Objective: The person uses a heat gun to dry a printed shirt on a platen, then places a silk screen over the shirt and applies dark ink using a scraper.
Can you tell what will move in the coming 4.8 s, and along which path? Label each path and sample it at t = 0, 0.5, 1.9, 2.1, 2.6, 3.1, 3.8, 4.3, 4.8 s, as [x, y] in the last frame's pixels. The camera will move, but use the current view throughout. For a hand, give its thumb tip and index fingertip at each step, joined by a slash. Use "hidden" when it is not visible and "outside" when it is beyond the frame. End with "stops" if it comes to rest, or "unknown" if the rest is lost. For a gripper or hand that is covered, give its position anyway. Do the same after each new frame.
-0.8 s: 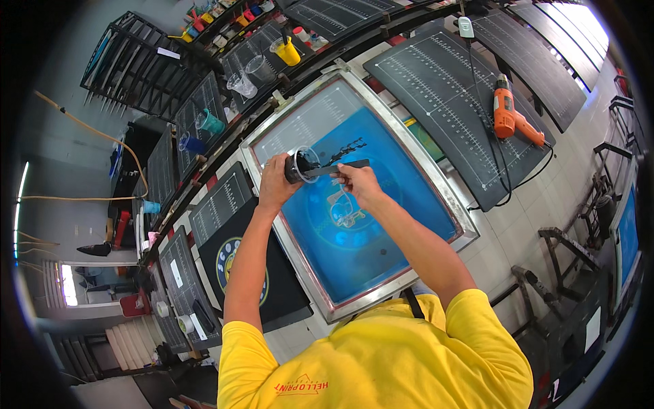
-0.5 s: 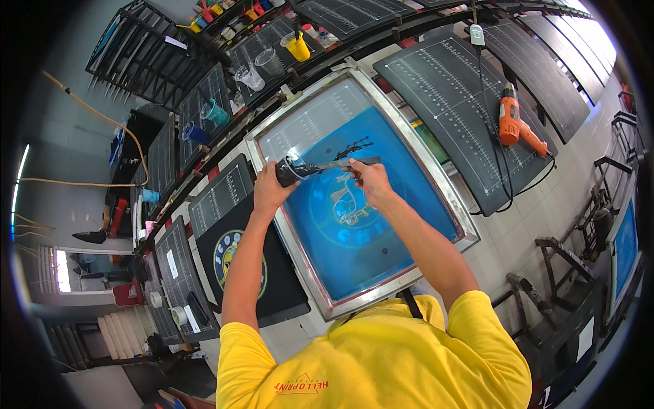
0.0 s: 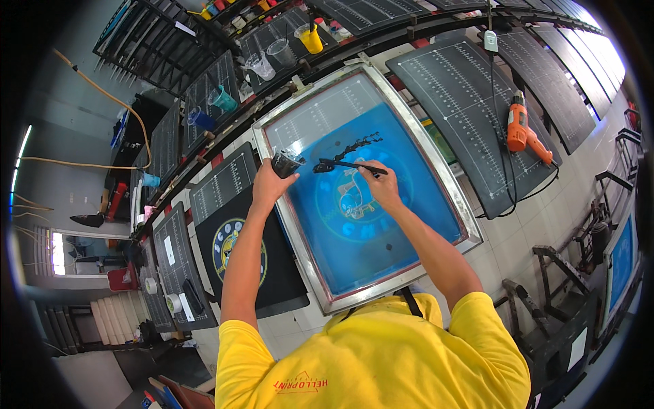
clear plastic cup of black ink: [286, 164] [290, 158] [329, 145] [328, 149] [329, 146] [339, 131] [310, 133] [283, 148] [286, 152]
long black ink spatula: [353, 166] [372, 171] [374, 144] [373, 148] [375, 153] [404, 142] [377, 170] [322, 202] [358, 175]
left hand: [297, 175]/[274, 165] [304, 169]/[281, 161] [336, 162]/[322, 138] [332, 163]/[318, 137] [333, 159]/[318, 137] [351, 146]/[324, 133] [323, 140]/[317, 142] [298, 152]/[290, 150] [302, 160]/[283, 151]
right hand: [359, 170]/[356, 164] [376, 179]/[376, 169] [379, 149]/[375, 141] [373, 151]/[370, 146] [388, 151]/[385, 157] [410, 147]/[408, 143] [379, 178]/[378, 168] [336, 217]/[326, 204] [359, 179]/[359, 171]

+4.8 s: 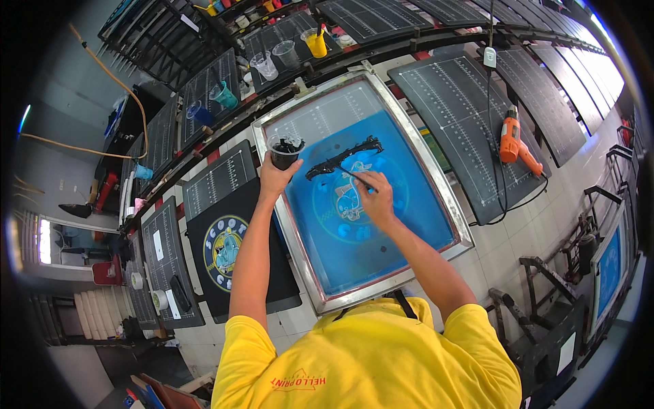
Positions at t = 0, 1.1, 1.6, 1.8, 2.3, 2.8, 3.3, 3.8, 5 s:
clear plastic cup of black ink: [285, 152] [321, 157] [326, 138] [324, 132] [301, 138] [277, 138] [294, 136] [306, 138] [312, 147]
long black ink spatula: [356, 178] [358, 161] [389, 148] [392, 158] [351, 184] [348, 189] [395, 164] [401, 162] [407, 195]
left hand: [301, 161]/[282, 151] [323, 170]/[313, 145] [338, 152]/[321, 142] [341, 142]/[330, 139] [317, 143]/[306, 141] [295, 143]/[283, 140] [310, 141]/[299, 138] [324, 147]/[307, 141] [332, 154]/[315, 147]
right hand: [356, 182]/[356, 174] [368, 159]/[365, 163] [396, 153]/[394, 148] [392, 161]/[393, 155] [359, 198]/[354, 184] [350, 194]/[348, 184] [397, 169]/[397, 161] [405, 170]/[406, 162] [418, 213]/[417, 202]

